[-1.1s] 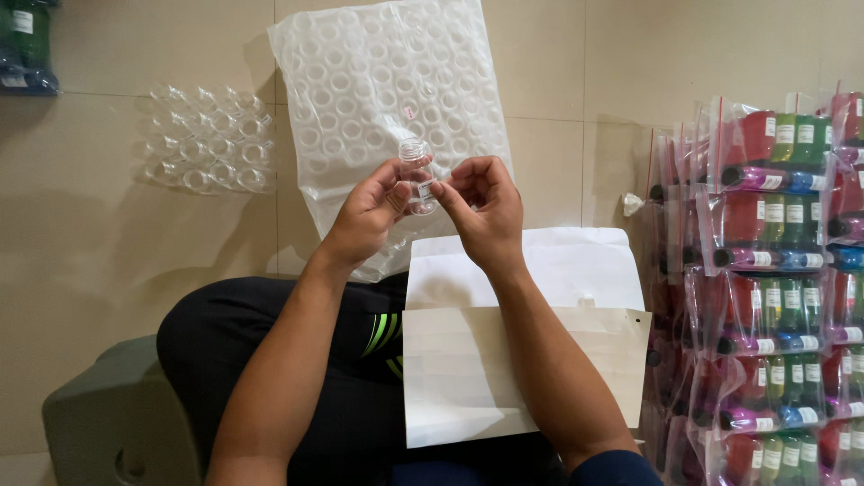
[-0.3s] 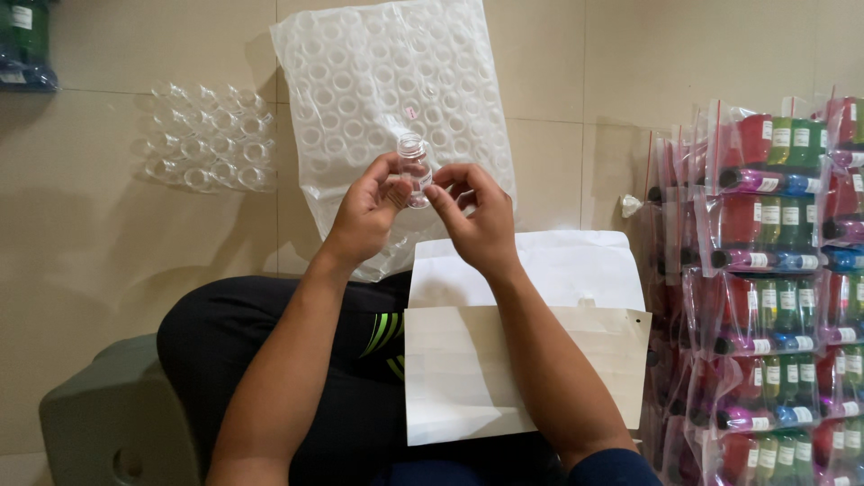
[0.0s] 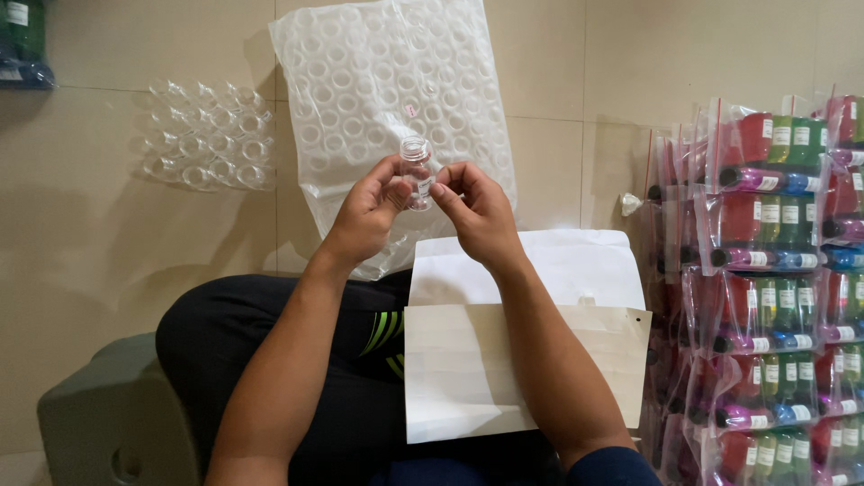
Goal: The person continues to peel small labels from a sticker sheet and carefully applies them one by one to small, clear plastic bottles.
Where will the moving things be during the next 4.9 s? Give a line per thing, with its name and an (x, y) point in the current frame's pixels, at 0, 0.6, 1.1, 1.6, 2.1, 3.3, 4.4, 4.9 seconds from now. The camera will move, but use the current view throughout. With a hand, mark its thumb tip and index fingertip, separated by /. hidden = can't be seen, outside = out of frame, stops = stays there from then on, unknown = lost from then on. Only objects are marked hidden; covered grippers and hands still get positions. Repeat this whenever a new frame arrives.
left hand: (407, 181)/(421, 160) (408, 181)/(428, 170) (402, 182)/(422, 167) (402, 176)/(419, 164) (393, 165)/(404, 144) (392, 164)/(400, 141) (401, 172)/(412, 147) (399, 173)/(413, 149)

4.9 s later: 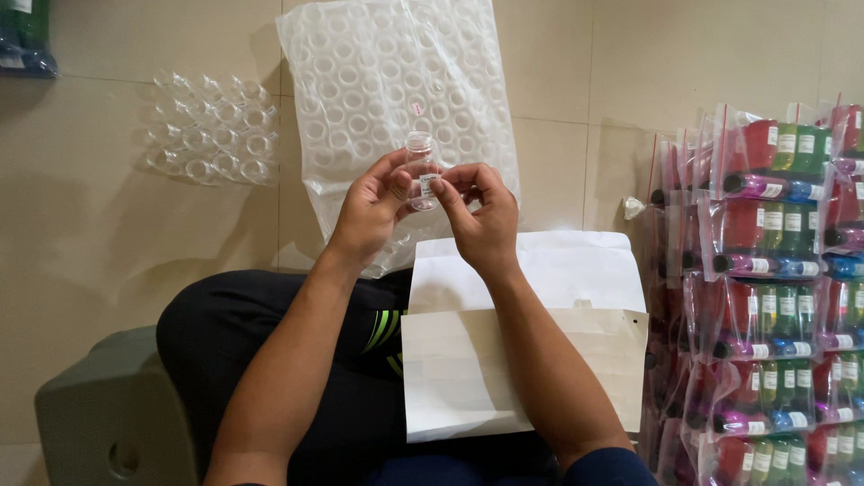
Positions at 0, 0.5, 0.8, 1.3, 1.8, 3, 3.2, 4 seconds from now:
small clear plastic bottle: (421, 173) (417, 166) (399, 175) (130, 212) (153, 187) (202, 215) stops
cream sticker backing sheet: (522, 373) (522, 373) (522, 373) (522, 373) (522, 373) (528, 354) (575, 371) (586, 294)
white paper sheet: (540, 271) (540, 271) (540, 271) (540, 271) (540, 271) (563, 282) (611, 298) hidden
left hand: (405, 171)/(418, 148) (423, 183)/(426, 153) (403, 183)/(396, 160) (140, 210)/(117, 190) (169, 202)/(141, 175) (506, 331)/(502, 295) (533, 328)/(532, 295) (505, 376)/(479, 326)
right hand: (432, 182)/(443, 179) (425, 181)/(432, 163) (410, 199)/(414, 181) (414, 199)/(415, 193) (414, 204)/(414, 199) outside (687, 369)/(695, 335) (725, 352)/(756, 357)

